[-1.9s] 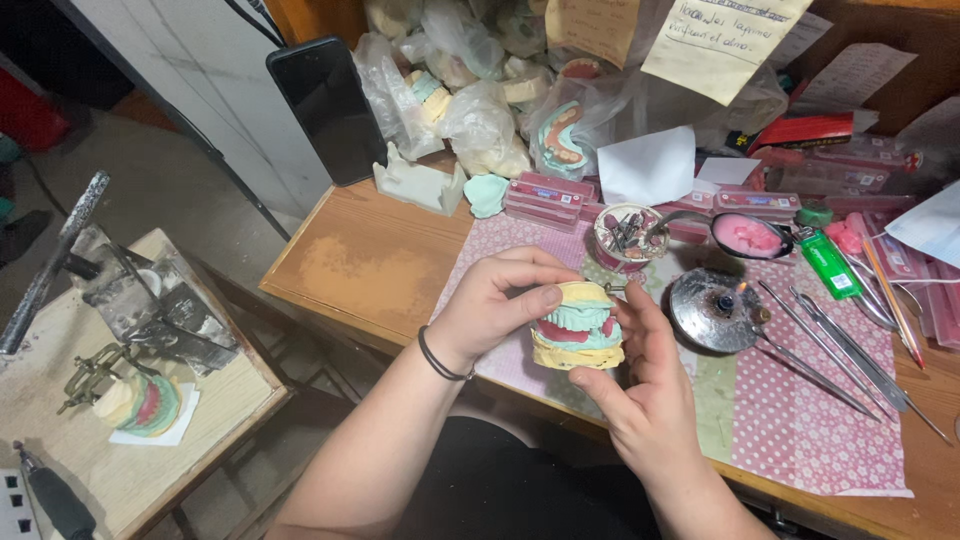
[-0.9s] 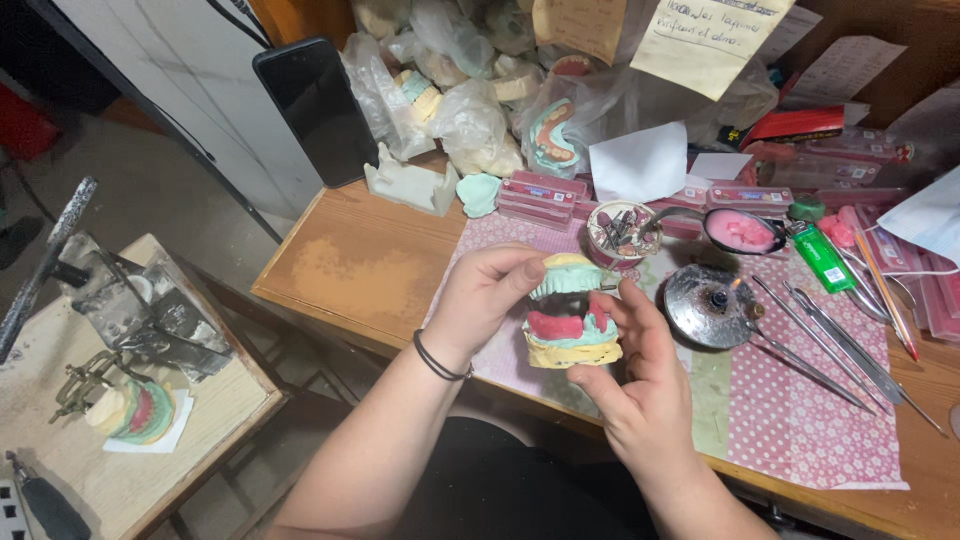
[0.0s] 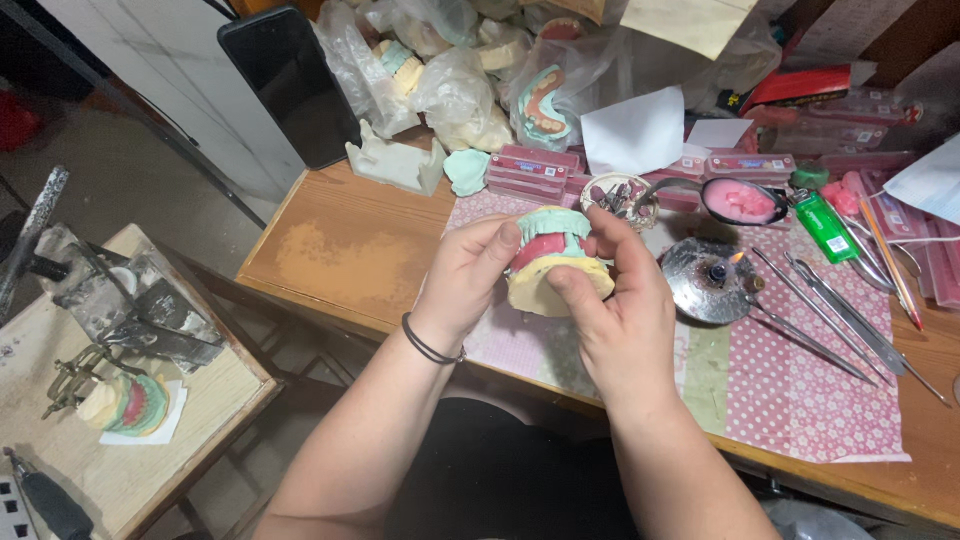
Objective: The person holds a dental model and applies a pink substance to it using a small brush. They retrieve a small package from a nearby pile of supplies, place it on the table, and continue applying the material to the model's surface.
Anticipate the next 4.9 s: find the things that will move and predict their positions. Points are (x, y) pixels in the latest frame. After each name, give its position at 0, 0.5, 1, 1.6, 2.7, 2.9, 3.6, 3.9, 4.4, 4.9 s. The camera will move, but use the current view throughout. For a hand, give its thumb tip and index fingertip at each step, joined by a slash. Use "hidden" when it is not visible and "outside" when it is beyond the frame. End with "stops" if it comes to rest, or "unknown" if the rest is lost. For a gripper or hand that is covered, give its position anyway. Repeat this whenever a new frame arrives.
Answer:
left hand: (514, 226)/(530, 260) (517, 227)/(533, 259) (528, 338)/(554, 219) (561, 316)/(544, 205) (555, 316)/(550, 211) (557, 316)/(554, 212) (555, 318)/(555, 216) stops
right hand: (556, 268)/(594, 211) (555, 270)/(590, 214) (570, 276)/(597, 217) (566, 304)/(600, 220) (555, 312)/(601, 229) (548, 316)/(601, 231) (534, 320)/(595, 236) (537, 320)/(596, 234) (557, 314)/(598, 230) (558, 313)/(594, 231)

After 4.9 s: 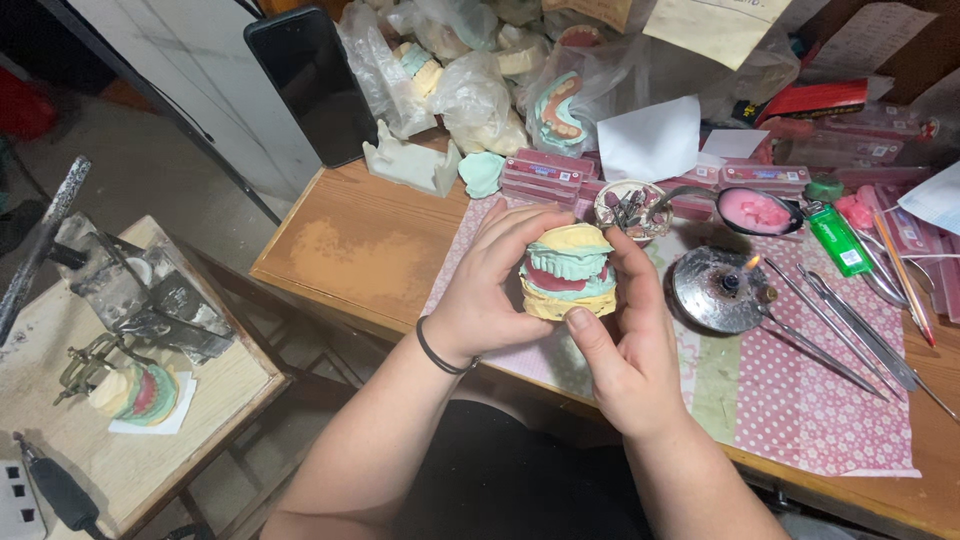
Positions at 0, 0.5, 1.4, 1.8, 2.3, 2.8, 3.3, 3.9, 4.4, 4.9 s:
green and yellow dental model on articulator: (569, 273) (568, 272) (545, 238) (552, 239) (517, 225) (352, 242) (357, 267) (420, 277) (526, 279) (558, 274)
left hand: (561, 320)/(568, 220) (560, 318)/(567, 221) (558, 281)/(526, 188) (563, 293)/(534, 191) (534, 275)/(485, 184) (392, 295)/(292, 188) (388, 318)/(323, 201) (436, 321)/(392, 211) (525, 314)/(524, 231) (559, 325)/(553, 225)
right hand: (572, 314)/(611, 234) (574, 314)/(610, 233) (582, 415)/(656, 336) (718, 462)/(863, 421) outside (468, 352)/(547, 273) (326, 373)/(373, 337) (357, 431)/(338, 401) (577, 369)/(604, 359) (593, 427)/(642, 428)

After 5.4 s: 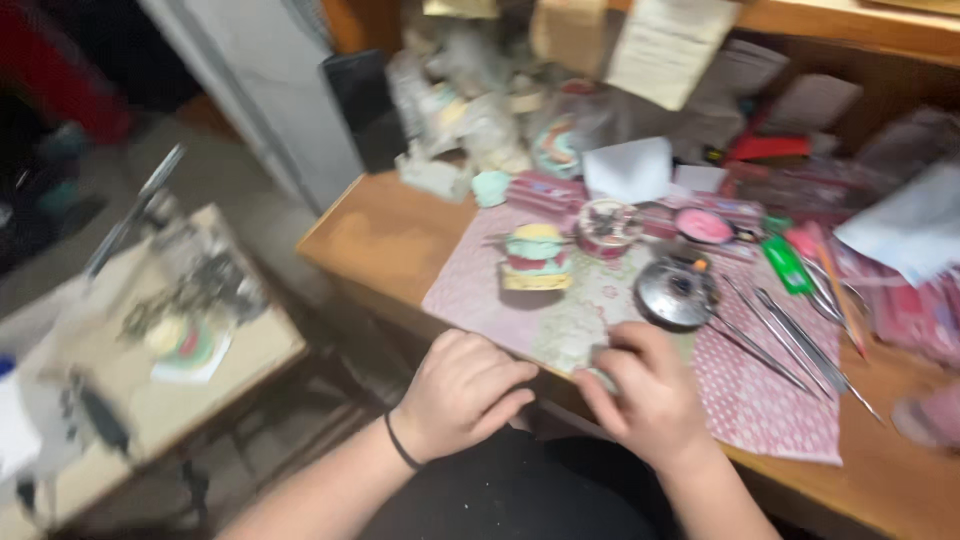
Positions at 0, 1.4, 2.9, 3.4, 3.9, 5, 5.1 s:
left hand: (530, 390)/(530, 373) outside unknown
right hand: (582, 374)/(597, 358) outside unknown

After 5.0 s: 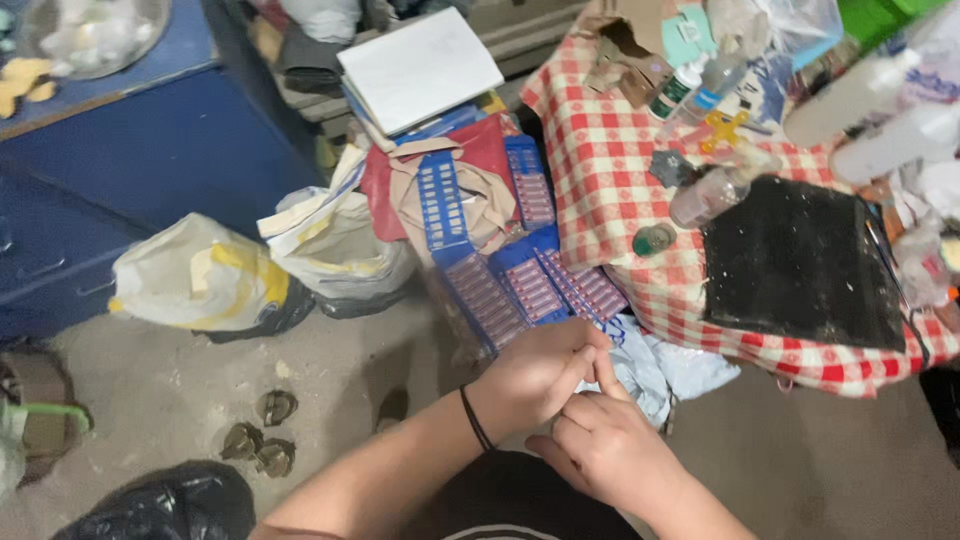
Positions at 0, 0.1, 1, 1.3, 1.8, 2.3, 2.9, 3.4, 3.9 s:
blue tray of pink tooth packs: (533, 285) (533, 285) (533, 285) (542, 295) (565, 290) (558, 271) (518, 307) (515, 286) (545, 286)
blue tray of pink tooth packs: hidden hidden hidden hidden hidden hidden (533, 254) (566, 272) (623, 320)
left hand: (593, 347)/(601, 371) (582, 329)/(591, 334) (515, 316)/(520, 303) (515, 308)/(518, 304) (512, 304)/(513, 300) (529, 282)/(525, 251) (507, 328)/(516, 310) (499, 298)/(501, 285) (535, 286)/(527, 279)
right hand: (530, 438)/(567, 439) (521, 410)/(547, 411) (561, 334)/(584, 344) (568, 343)/(570, 349) (592, 347)/(595, 345) (576, 342)/(597, 333) (561, 320)/(581, 334) (590, 352)/(598, 351) (641, 422)/(650, 423)

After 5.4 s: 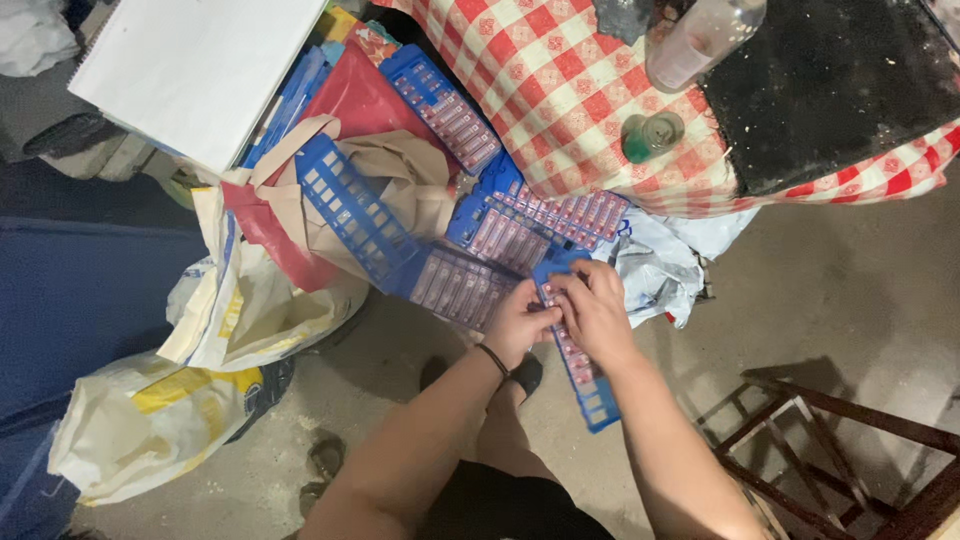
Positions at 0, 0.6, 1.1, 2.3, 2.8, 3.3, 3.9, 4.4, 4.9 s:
blue tray of pink tooth packs: (578, 345) (527, 239) (524, 229) stops
blue tray full of pale pink tooth packs: (454, 288) (454, 288) (432, 289) (482, 285) (495, 280) (494, 291) stops
mostly empty blue slotted tray: hidden hidden hidden (453, 296) (428, 352) (437, 301) (443, 280) (444, 282) (464, 306)
left hand: (565, 309)/(554, 291) (496, 241)/(472, 229) (431, 332)/(430, 320) (462, 301)/(462, 311) (412, 348)/(409, 337) (430, 299)/(428, 297) (469, 306)/(469, 310) (463, 317)/(463, 312) (482, 337)/(475, 334)
right hand: (558, 297)/(554, 276) (597, 273)/(608, 292) (491, 357)/(511, 313) (528, 349)/(549, 313) (534, 340)/(547, 312) (509, 311)/(524, 318) (474, 351)/(482, 350) (482, 357)/(489, 355) (585, 316)/(594, 315)

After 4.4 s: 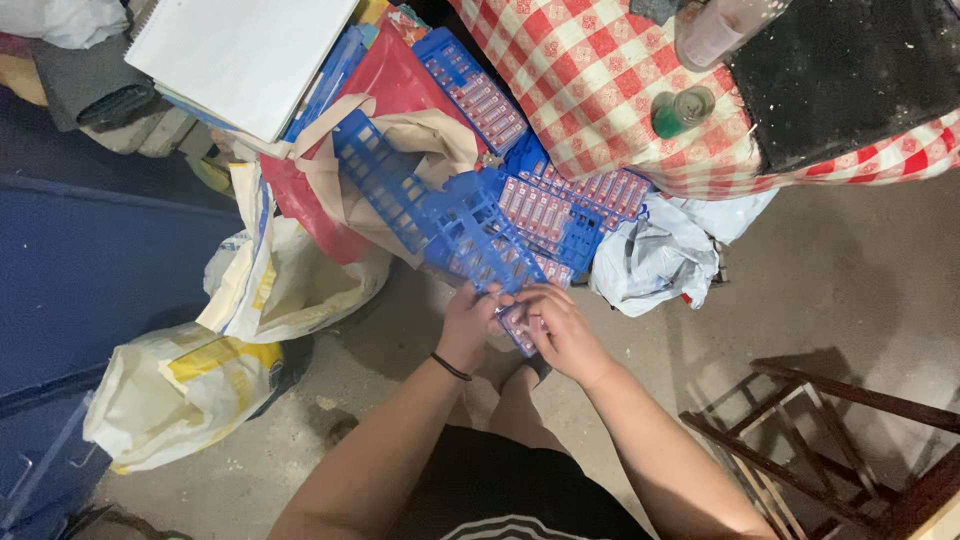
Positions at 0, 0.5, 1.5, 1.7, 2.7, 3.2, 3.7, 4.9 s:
mostly empty blue slotted tray: (487, 252) (496, 283) (624, 326) (624, 326) hidden hidden hidden hidden
small pink pack of denture teeth: hidden (634, 293) outside outside outside outside outside outside
left hand: (494, 293)/(493, 289) (509, 315)/(501, 312) outside outside outside outside outside outside
right hand: (523, 323)/(529, 322) (619, 288)/(626, 287) outside outside outside outside outside outside

